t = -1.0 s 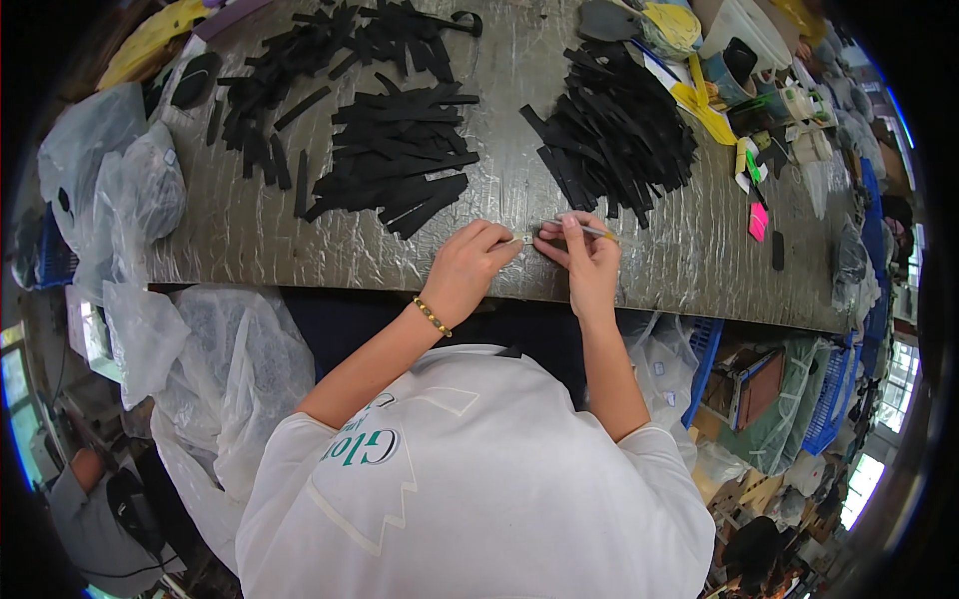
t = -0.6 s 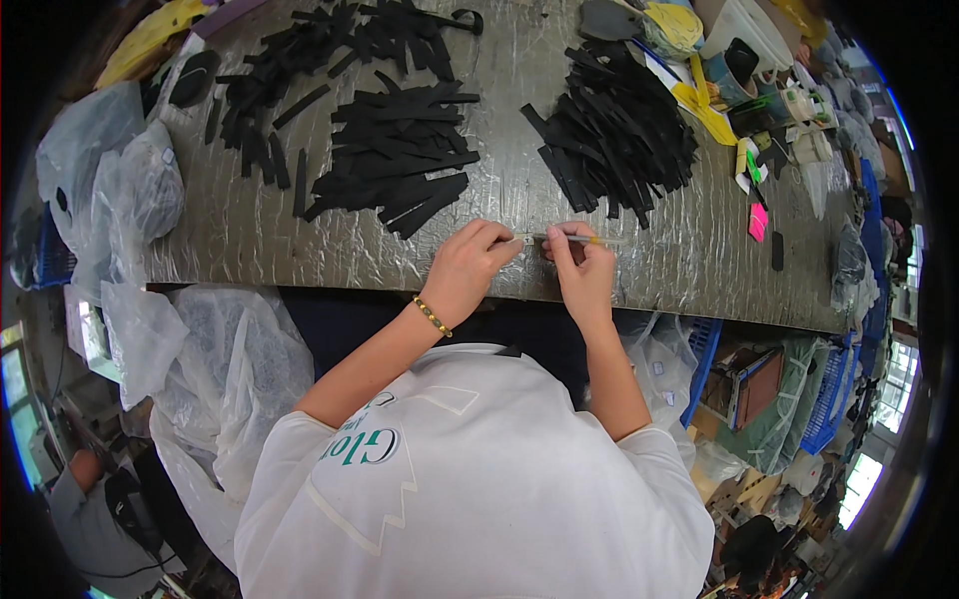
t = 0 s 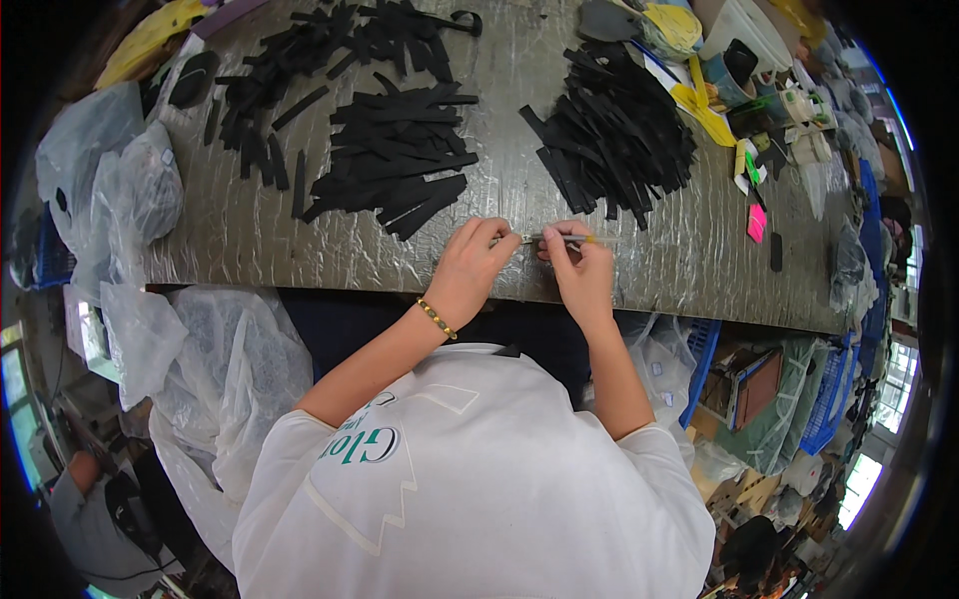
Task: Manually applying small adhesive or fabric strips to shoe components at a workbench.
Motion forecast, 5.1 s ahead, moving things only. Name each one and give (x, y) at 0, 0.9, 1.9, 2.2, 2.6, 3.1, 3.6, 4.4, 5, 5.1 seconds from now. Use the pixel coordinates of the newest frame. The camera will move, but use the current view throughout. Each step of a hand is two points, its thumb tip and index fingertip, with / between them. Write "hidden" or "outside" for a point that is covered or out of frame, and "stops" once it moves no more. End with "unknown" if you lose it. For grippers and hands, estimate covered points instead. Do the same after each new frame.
slim silver marking pen: (566, 240) (536, 237) (563, 187) (453, 199) (502, 244) (496, 263) (510, 258) (549, 243) (541, 247) (540, 247)
small translucent yellowish template: (517, 241) (514, 242) (493, 259) (439, 250) (439, 229) (467, 242) (483, 249) stops
black fabric strip: (503, 241) (514, 237) (546, 175) stops
black fabric strip: (427, 216) (427, 216) (427, 216) (426, 213) (459, 247) (470, 257) (488, 257) hidden hidden hidden
left hand: (493, 258)/(515, 242) (495, 255)/(514, 243) (473, 264)/(479, 256) (416, 262)/(418, 252) (418, 240)/(421, 231) (463, 255)/(466, 244) (459, 273)/(472, 258) (467, 274)/(486, 253) stops
right hand: (549, 230)/(544, 233) (545, 245)/(540, 227) (558, 202)/(563, 183) (471, 197)/(458, 178) (503, 240)/(503, 222) (497, 261)/(492, 245) (504, 263)/(512, 247) (520, 240)/(518, 243) (515, 246)/(513, 244) (514, 249)/(512, 248)

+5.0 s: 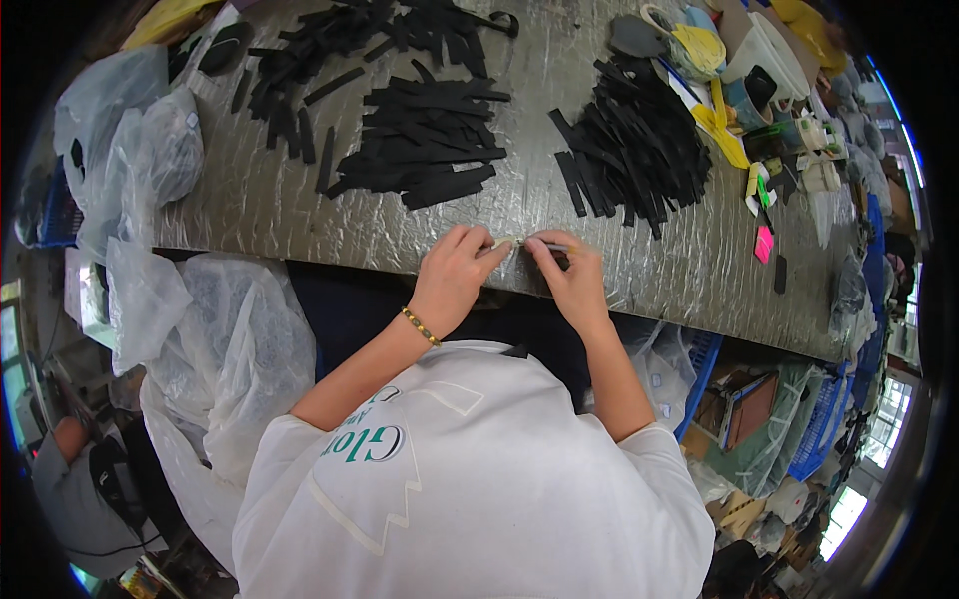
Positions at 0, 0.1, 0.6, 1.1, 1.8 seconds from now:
slim silver marking pen: (557, 247) (557, 247) (551, 240) (534, 240) (522, 238)
left hand: (485, 266)/(506, 247) (484, 266)/(505, 247) (481, 264)/(510, 244) (483, 253)/(501, 211) (481, 252)/(487, 235)
right hand: (532, 244)/(530, 242) (531, 246)/(529, 246) (531, 237)/(532, 236) (506, 244)/(505, 241) (526, 246)/(522, 225)

